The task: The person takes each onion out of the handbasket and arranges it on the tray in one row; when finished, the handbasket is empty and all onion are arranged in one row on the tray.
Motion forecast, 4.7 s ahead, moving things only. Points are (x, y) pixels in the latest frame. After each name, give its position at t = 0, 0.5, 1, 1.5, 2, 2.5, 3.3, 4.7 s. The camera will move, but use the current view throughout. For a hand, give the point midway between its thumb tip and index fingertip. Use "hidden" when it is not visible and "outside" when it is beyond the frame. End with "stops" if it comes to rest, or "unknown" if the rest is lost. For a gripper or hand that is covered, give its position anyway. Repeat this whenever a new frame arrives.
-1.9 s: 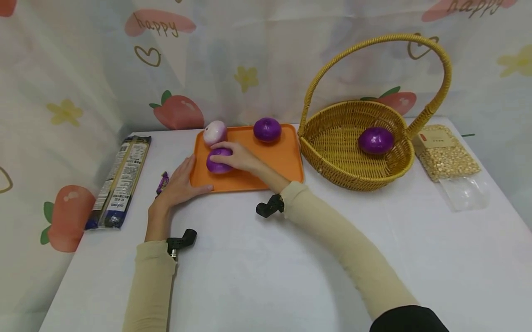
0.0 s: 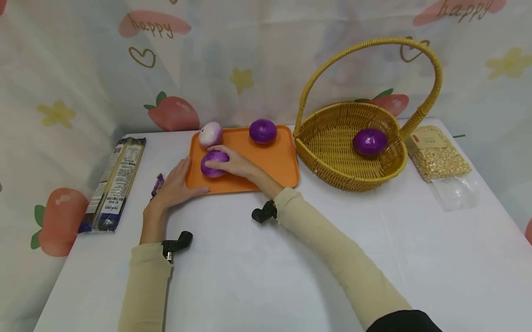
right hand: (218, 156) (219, 157) (220, 159) (220, 160) (235, 151) (263, 154) (305, 140) (357, 113)

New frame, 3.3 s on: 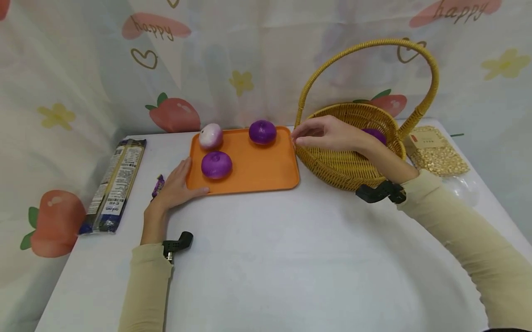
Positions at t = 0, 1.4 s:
right hand: (305, 140) (356, 114)

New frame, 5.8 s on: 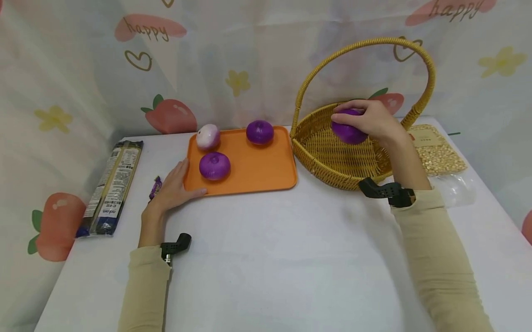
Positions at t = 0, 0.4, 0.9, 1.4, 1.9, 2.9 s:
dark purple onion: (350, 125) (320, 140) (280, 160) (269, 162) (268, 163) (264, 163)
right hand: (341, 114) (312, 132) (273, 157) (262, 158) (261, 160) (256, 160)

